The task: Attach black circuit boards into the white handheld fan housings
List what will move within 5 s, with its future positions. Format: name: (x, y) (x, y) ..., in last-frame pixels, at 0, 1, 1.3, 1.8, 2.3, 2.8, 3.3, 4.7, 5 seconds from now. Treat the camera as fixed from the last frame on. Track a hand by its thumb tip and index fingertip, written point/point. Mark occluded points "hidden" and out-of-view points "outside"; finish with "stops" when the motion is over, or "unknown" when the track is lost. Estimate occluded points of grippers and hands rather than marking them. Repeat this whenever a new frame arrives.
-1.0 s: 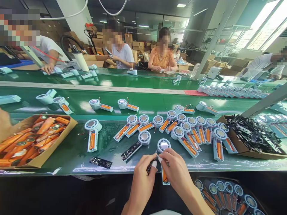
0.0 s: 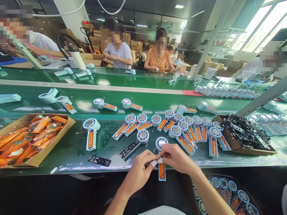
white handheld fan housing: (161, 155) (162, 156) (162, 155) (161, 154) (160, 154) (161, 155) (156, 156) (156, 153) (157, 159)
black circuit board: (150, 162) (149, 160) (149, 161) (149, 160) (149, 158) (177, 171) (172, 177) (164, 166) (162, 173)
left hand: (156, 162)/(164, 158) (152, 162)/(161, 157) (152, 163)/(163, 162) (153, 161)/(161, 158) (155, 154)/(161, 150) (167, 161)/(164, 159) (158, 156)/(159, 155) (157, 155)/(159, 153) (158, 159)/(160, 162)
right hand: (160, 160)/(161, 161) (158, 159)/(159, 162) (158, 160)/(161, 162) (158, 159)/(159, 160) (159, 152)/(160, 159) (165, 155)/(163, 157) (163, 161)/(160, 159) (165, 169)/(165, 170) (159, 175)/(163, 190)

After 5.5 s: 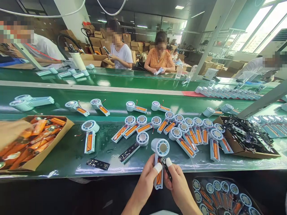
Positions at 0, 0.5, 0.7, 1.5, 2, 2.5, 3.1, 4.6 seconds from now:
white handheld fan housing: (160, 160) (158, 157) (157, 157) (159, 159) (157, 160) (156, 159) (159, 151) (161, 146)
black circuit board: (167, 171) (164, 163) (164, 169) (168, 169) (168, 173) (166, 173) (165, 165) (164, 153)
left hand: (161, 163)/(163, 155) (158, 159)/(159, 152) (156, 158)/(157, 153) (160, 159)/(162, 158) (157, 155)/(162, 159) (158, 154)/(161, 156) (164, 157)/(160, 149) (134, 159)/(136, 149)
right hand: (167, 159)/(166, 177) (165, 165)/(164, 168) (161, 174)/(162, 162) (167, 176)/(166, 162) (169, 178)/(167, 164) (169, 180)/(166, 165) (167, 173)/(164, 154) (170, 163)/(165, 149)

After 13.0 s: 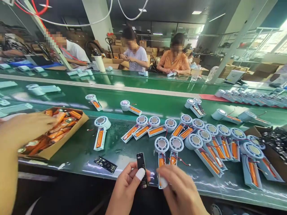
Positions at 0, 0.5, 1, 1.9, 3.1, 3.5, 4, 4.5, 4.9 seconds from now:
white handheld fan housing: (162, 159) (161, 157) (161, 166) (161, 167) (160, 171) (159, 172) (160, 172) (161, 172) (157, 172)
black circuit board: (142, 170) (138, 167) (129, 177) (149, 170) hidden (146, 176) (151, 176) (151, 177) (145, 174)
left hand: (145, 167)/(145, 164) (141, 165)/(134, 153) (139, 174)/(135, 171) (156, 168)/(158, 172) unknown
right hand: (163, 173)/(157, 168) (160, 164)/(152, 164) (165, 164)/(160, 163) (163, 181)/(159, 160) (164, 172)/(155, 171) (161, 173)/(155, 176) (162, 174)/(159, 182) (162, 174)/(151, 171) (179, 175)/(172, 164)

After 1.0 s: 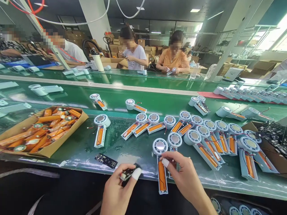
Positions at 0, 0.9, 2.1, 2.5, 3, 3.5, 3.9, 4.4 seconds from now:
white handheld fan housing: (161, 162) (161, 162) (160, 167) (159, 168) (160, 168) (161, 168) (157, 168) (157, 168)
black circuit board: (130, 173) (149, 166) hidden (146, 172) (151, 172) (151, 173) (145, 171) (144, 173)
left hand: (139, 170)/(136, 168) (156, 164)/(158, 168) unknown
right hand: (165, 160)/(160, 159) (163, 176)/(159, 156) (164, 168)/(155, 167) (161, 168)/(155, 172) (162, 170)/(159, 177) (162, 169)/(151, 167) (178, 170)/(172, 160) (161, 168)/(155, 163)

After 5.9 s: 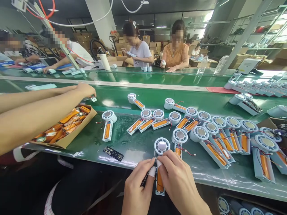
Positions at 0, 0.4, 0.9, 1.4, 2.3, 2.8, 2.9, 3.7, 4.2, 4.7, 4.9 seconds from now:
white handheld fan housing: (161, 163) (161, 164) (161, 163) (161, 165) (162, 164) (159, 164) (159, 164) (160, 163) (159, 171) (156, 165) (157, 166)
black circuit board: (148, 173) (144, 172) (147, 170) (149, 168) (151, 170) (145, 174) (147, 173) (166, 185) (174, 199) (177, 194) (171, 192)
left hand: (151, 170)/(158, 161) (152, 167)/(157, 163) (147, 168)/(157, 157) (144, 174)/(154, 159) (148, 172)/(157, 166) (148, 170)/(155, 164) (147, 170)/(155, 162) (145, 168)/(155, 160) (163, 170)/(168, 174) (155, 171)/(153, 156) (164, 181)/(159, 157)
right hand: (165, 161)/(156, 163) (161, 161)/(153, 164) (176, 175)/(163, 174) (158, 161)/(154, 163) (165, 164)/(158, 166) (161, 161)/(154, 164) (161, 161)/(154, 164) (159, 163)/(157, 158) (163, 174)/(160, 174) (165, 172)/(164, 174) (169, 167)/(168, 169)

